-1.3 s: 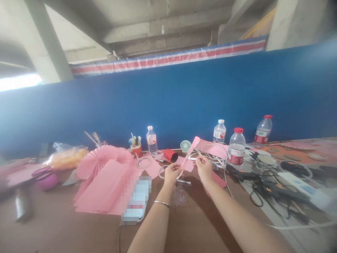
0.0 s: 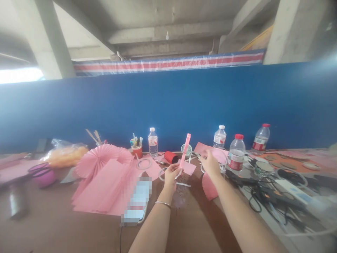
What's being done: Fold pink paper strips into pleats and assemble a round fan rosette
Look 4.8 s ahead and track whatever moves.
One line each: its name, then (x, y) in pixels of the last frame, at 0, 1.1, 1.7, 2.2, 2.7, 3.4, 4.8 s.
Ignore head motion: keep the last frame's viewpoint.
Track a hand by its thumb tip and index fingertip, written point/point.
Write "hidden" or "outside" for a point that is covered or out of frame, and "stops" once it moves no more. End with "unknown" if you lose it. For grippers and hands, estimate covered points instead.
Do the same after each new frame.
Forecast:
pink pleated paper strip folded into a fan: (185, 152) (187, 153) (191, 155) (189, 155) (188, 154) (194, 153) (183, 152)
right hand: (203, 156)/(203, 153) (186, 164)/(183, 165) unknown

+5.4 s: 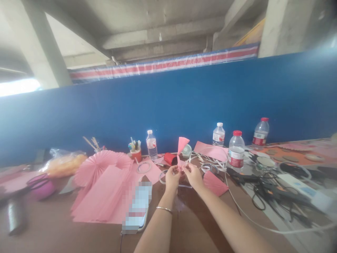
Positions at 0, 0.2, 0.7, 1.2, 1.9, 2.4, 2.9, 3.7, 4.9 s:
pink pleated paper strip folded into a fan: (181, 152) (183, 151) (187, 152) (185, 152) (186, 157) (189, 157) (189, 157) (182, 172) (175, 168)
left hand: (183, 169)/(180, 167) (185, 170)/(184, 166) (187, 172)/(187, 168) (188, 173)/(187, 170) (188, 178)/(189, 171) (189, 180)/(190, 169) (190, 179)/(190, 170) (182, 170)/(181, 169) (181, 170)/(182, 170)
right hand: (184, 167)/(183, 169) (185, 167)/(184, 168) (187, 167)/(186, 167) (186, 168)/(185, 167) (187, 166)/(186, 164) (189, 165)/(188, 165) (189, 165)/(191, 162) (183, 171)/(183, 170) (185, 171)/(183, 173)

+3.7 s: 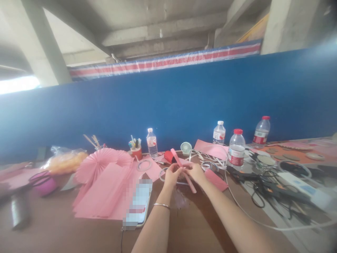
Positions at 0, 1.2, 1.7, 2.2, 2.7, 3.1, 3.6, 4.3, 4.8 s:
pink pleated paper strip folded into a fan: (182, 169) (175, 166) (174, 166) (169, 165) (172, 164) (183, 167) (191, 161) (184, 160) (171, 157)
left hand: (182, 168)/(181, 166) (181, 168)/(182, 168) (182, 168)/(182, 168) (171, 165)/(170, 166) (168, 165)/(168, 165) (177, 166)/(177, 167) (178, 166)/(178, 167) (181, 171)/(184, 167) (177, 165)/(175, 162)
right hand: (183, 169)/(183, 167) (185, 169)/(183, 171) (186, 169)/(185, 171) (207, 159)/(206, 159) (193, 164)/(193, 165) (182, 169)/(181, 167) (193, 161)/(192, 162) (183, 168)/(183, 166) (181, 169)/(181, 170)

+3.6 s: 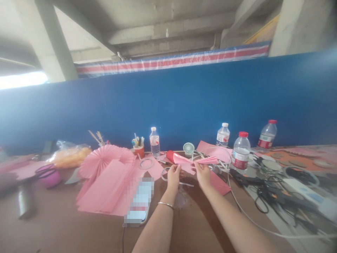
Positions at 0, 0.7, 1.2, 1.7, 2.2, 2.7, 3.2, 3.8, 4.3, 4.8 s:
pink pleated paper strip folded into a fan: (194, 162) (187, 160) (174, 157) (174, 159) (174, 160) (171, 159) (171, 161) (177, 162) (184, 161) (183, 158)
left hand: (180, 166)/(180, 167) (184, 171)/(186, 167) (179, 165)/(178, 162) (177, 164)/(175, 162) (177, 165)/(174, 163) (177, 165)/(175, 162) (174, 163)/(172, 162) (170, 163)/(169, 164) (181, 166)/(178, 163) (183, 166)/(182, 165)
right hand: (196, 162)/(195, 163) (186, 168)/(186, 167) (184, 169)/(184, 170) (182, 170)/(182, 172) (181, 171)/(181, 174) (184, 169)/(184, 171) (187, 169)/(186, 169) (185, 168)/(184, 166) stops

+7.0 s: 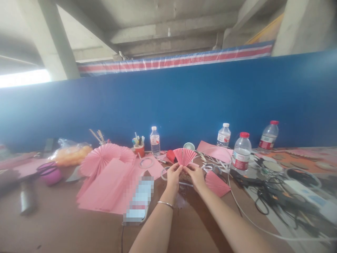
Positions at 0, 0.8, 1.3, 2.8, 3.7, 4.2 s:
pink pleated paper strip folded into a fan: (184, 157) (189, 164) (189, 164) (174, 160) (171, 159) (174, 160)
pink pleated paper fan segment: (217, 184) (217, 184) (217, 184) (212, 187) (191, 157) (195, 161)
left hand: (183, 166)/(183, 164) (184, 173)/(186, 170) (187, 171)/(187, 172) (179, 166)/(178, 165) (179, 167)/(176, 164) (183, 168)/(180, 165)
right hand: (185, 167)/(184, 168) (186, 166)/(185, 168) (192, 163)/(190, 162) (222, 190)/(221, 186) (188, 164)/(191, 165) (188, 166)/(189, 167)

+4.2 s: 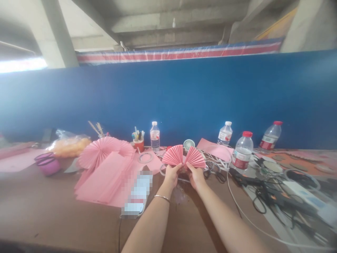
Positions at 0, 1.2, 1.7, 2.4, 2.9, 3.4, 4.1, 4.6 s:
pink pleated paper strip folded into a fan: (173, 156) (172, 155) (166, 153) (165, 154) (152, 152) (165, 154) (170, 156) (174, 157)
pink pleated paper fan segment: (195, 158) (193, 156) (187, 155) (202, 156) (183, 163) (203, 170) stops
left hand: (182, 164)/(179, 161) (181, 163)/(178, 160) (175, 161)/(172, 159) (174, 160)/(172, 160) (160, 159)/(160, 158) (169, 164)/(166, 163) unknown
right hand: (187, 163)/(188, 163) (190, 163)/(189, 163) (188, 164)/(188, 165) (194, 161)/(194, 163) (183, 170)/(179, 165) (185, 173)/(180, 170) (186, 166)/(183, 160) (185, 167)/(183, 166)

